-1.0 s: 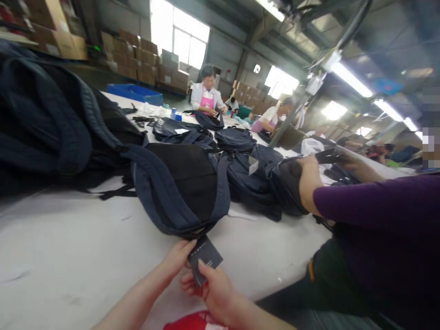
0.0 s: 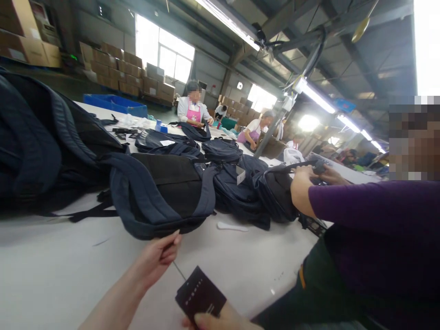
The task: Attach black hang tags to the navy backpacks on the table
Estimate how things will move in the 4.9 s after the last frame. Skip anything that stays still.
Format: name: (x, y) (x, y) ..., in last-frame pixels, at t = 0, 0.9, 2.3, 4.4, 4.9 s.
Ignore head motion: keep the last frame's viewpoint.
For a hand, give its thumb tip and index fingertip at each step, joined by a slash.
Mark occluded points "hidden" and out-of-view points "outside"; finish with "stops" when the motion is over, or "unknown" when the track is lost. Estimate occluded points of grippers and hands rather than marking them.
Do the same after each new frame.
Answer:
navy backpack: (164, 194) (164, 194) (160, 199) (139, 241) (224, 122)
black hang tag with white label: (201, 298) (150, 304) (158, 295) hidden hidden
left hand: (179, 232)/(174, 242) (174, 246)/(180, 251) (177, 258)/(180, 254) unknown
right hand: (194, 327)/outside (164, 292)/(162, 293) (198, 214)/(186, 217) (179, 200)/(178, 194) (244, 113)/(241, 115)

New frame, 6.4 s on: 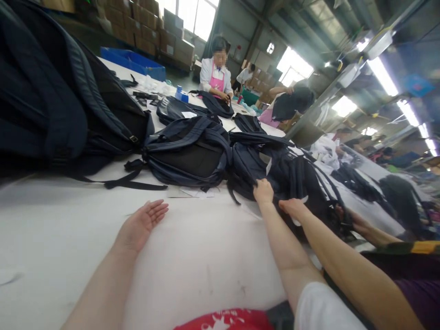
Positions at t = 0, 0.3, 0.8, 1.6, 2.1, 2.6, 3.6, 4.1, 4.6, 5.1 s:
navy backpack: (253, 170) (251, 143) (195, 157) stops
black hang tag with white label: hidden hidden hidden (170, 238) (209, 240) (203, 261) (200, 264) (210, 255) (209, 257) (208, 299)
left hand: (151, 203)/(162, 202) (152, 204)/(163, 203) (152, 205)/(158, 204) (142, 203)/(150, 203) (211, 248)/(210, 249) (207, 249)/(201, 235) (190, 249)/(192, 251) (205, 264)/(206, 248) (206, 266)/(207, 272) (224, 275)/(220, 271)
right hand: (258, 185)/(258, 179) (270, 125)/(266, 116) (181, 213)/(182, 214) (196, 239)/(185, 235) (225, 232)/(231, 210) (211, 248)/(205, 241) (206, 263)/(205, 253) (210, 248)/(209, 249) (225, 233)/(218, 239) (221, 235)/(214, 246)

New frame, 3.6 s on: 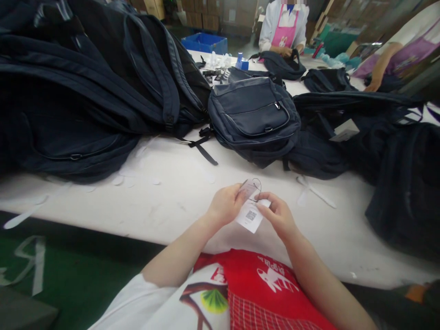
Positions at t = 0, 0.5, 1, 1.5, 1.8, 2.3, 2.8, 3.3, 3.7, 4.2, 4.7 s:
navy backpack: (254, 117) (254, 117) (254, 117) (254, 117) (254, 117) (254, 117) (254, 117) (249, 120) (243, 128) (240, 127) (241, 123)
black hang tag with white label: (250, 205) (259, 203) (258, 204) (256, 230) (247, 227) (243, 228) (239, 227) (235, 215) (232, 202) (233, 197) (235, 197)
left hand: (243, 192)/(245, 196) (255, 207)/(256, 198) (255, 209)/(256, 215) (272, 219)/(267, 219) (263, 214)/(266, 213) (259, 220)/(264, 206) (260, 212)/(262, 222) (253, 192)/(253, 199) (251, 181)/(249, 187) (243, 178)/(242, 184) (243, 178)/(245, 185)
right hand: (256, 205)/(255, 200) (260, 196)/(259, 199) (276, 189)/(269, 194) (272, 187)/(264, 196) (277, 184)/(270, 197) (302, 178)/(293, 172) (259, 184)/(254, 184) (267, 162)/(266, 159) (238, 170)/(243, 173) (233, 173)/(243, 183) (244, 172)/(244, 169)

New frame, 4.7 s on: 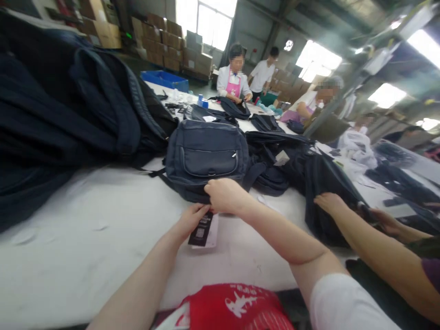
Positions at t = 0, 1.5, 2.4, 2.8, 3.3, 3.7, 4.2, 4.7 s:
black hang tag with white label: (204, 228) (211, 220) (217, 211) (220, 212) (212, 267) (202, 249) (194, 243) (197, 228)
left hand: (211, 207)/(213, 213) (212, 210)/(213, 214) (199, 209)/(196, 217) (206, 206)/(206, 211) (201, 198)/(212, 206) (211, 210)/(213, 214) (206, 210)/(205, 217) (187, 194)/(187, 198)
right hand: (212, 201)/(211, 198) (204, 239)/(201, 234) (222, 214)/(218, 211) (231, 221)/(226, 217) (224, 294)/(212, 281) (206, 273)/(199, 270) (225, 235)/(223, 235) (235, 219)/(231, 220)

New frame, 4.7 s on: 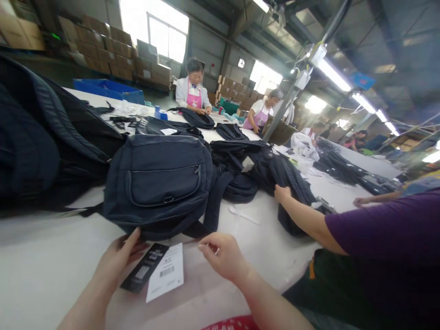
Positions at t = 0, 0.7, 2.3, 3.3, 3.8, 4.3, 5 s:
navy backpack: (159, 183) (164, 184) (276, 174) (279, 177) stops
navy backpack: (239, 185) (239, 185) (239, 185) hidden (140, 180) (146, 183) (159, 186)
left hand: (143, 228)/(144, 232) (135, 219)/(142, 217) (163, 241)/(168, 239) (167, 243)/(172, 241) (114, 229)/(121, 222) (134, 225)/(136, 220) (122, 231)/(110, 222)
right hand: (202, 247)/(200, 249) (206, 225)/(208, 221) (260, 167)/(262, 165) unknown

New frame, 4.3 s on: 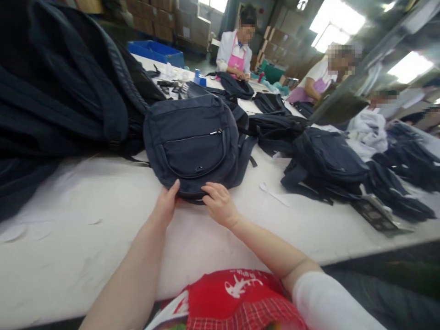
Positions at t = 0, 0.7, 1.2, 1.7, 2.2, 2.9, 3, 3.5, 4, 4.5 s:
navy backpack: (192, 145) (202, 149) (202, 149) (202, 149) (203, 148) (144, 64) (163, 77) (209, 118) (206, 124) (206, 124)
black hang tag with white label: hidden hidden hidden hidden hidden hidden hidden hidden (220, 187) (233, 220)
left hand: (180, 180)/(181, 176) (174, 182)/(164, 173) (164, 180)/(164, 178) (80, 231)/(81, 226) (221, 197)/(227, 179) (140, 73)/(119, 39) (164, 96)/(157, 70) (208, 156)/(208, 140) (188, 189)/(190, 183) (214, 210)/(216, 205)
right hand: (209, 199)/(204, 202) (271, 202)/(274, 204) unknown

